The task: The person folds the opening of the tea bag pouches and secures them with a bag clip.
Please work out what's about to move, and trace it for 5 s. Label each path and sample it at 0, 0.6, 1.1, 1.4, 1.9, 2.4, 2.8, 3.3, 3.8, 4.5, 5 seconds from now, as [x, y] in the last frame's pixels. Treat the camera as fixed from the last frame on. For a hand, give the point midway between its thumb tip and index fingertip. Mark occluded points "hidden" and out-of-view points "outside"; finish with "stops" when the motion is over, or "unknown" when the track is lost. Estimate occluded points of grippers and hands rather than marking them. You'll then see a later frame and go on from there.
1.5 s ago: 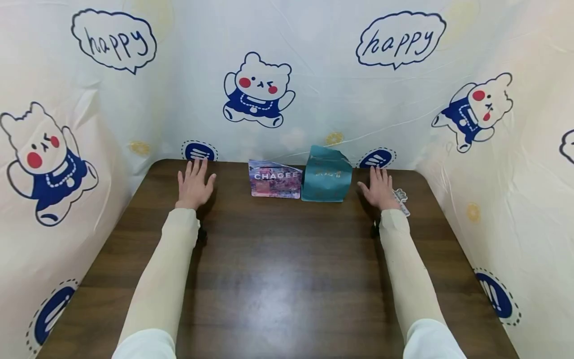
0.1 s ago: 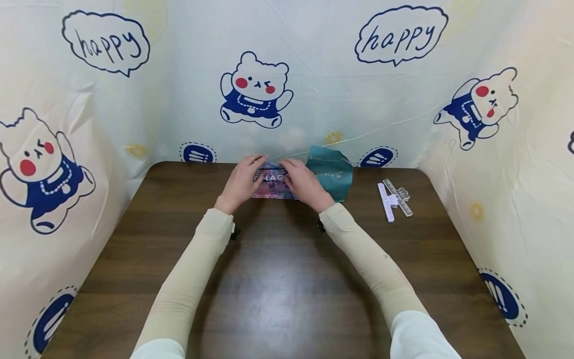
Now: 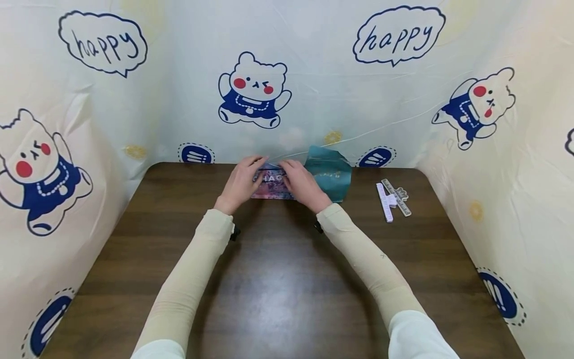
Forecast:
pink and purple patterned tea pouch: [272, 182] [271, 185] [273, 194] [274, 202] [276, 210] stops
left hand: [258, 166] [254, 167] [255, 176] [261, 188] [261, 196] [261, 196] [275, 198] [281, 198] stops
right hand: [272, 170] [270, 171] [272, 179] [275, 190] [279, 198] [284, 199] stops

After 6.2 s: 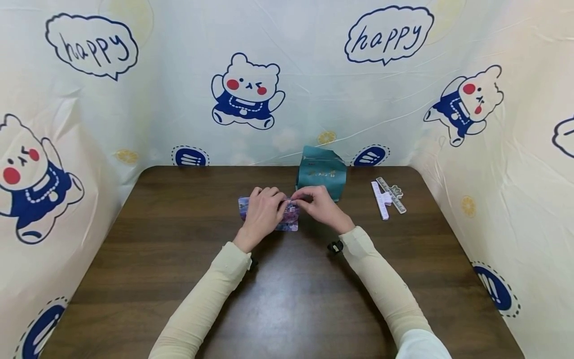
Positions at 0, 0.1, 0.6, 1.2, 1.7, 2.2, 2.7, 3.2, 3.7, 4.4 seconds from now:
left hand: [280, 201] [280, 201] [269, 201] [264, 200] stops
right hand: [283, 201] [283, 201] [284, 201] [284, 204] [285, 208] [282, 211] [278, 207] [276, 207] [271, 204] [272, 205]

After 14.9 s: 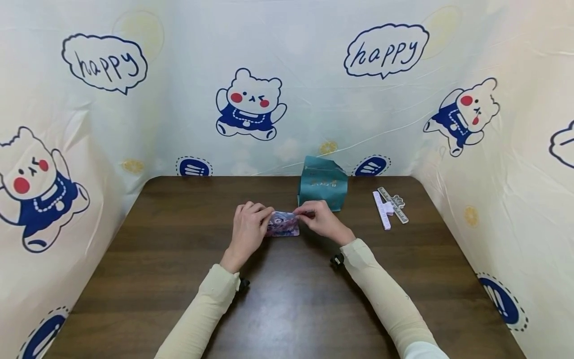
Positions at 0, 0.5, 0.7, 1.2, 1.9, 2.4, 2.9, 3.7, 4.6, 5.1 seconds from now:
lavender bag clip: [384, 209] [384, 209] [384, 209] [384, 209] [384, 209] [381, 212] [380, 216] [363, 216] [322, 210] [312, 213]
right hand: [286, 217] [287, 216] [288, 216] [326, 209] [377, 209] [378, 211] [376, 208] [358, 213] [316, 209] [307, 214]

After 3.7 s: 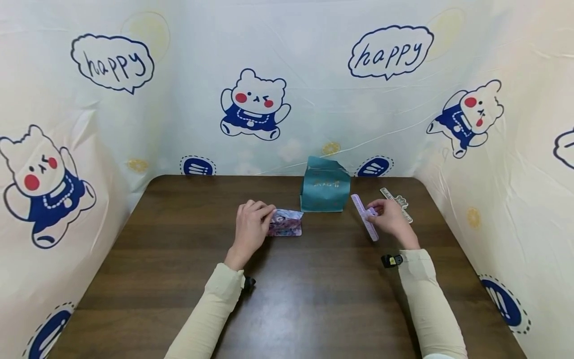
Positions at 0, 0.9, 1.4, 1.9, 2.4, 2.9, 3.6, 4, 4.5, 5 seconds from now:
lavender bag clip: [366, 216] [325, 210] [315, 213] [313, 213] [313, 214] [306, 215] [298, 212] [297, 211] [294, 211] [290, 210]
right hand: [360, 214] [319, 208] [309, 214] [308, 213] [308, 213] [301, 214] [292, 212] [292, 211] [289, 210] [287, 209]

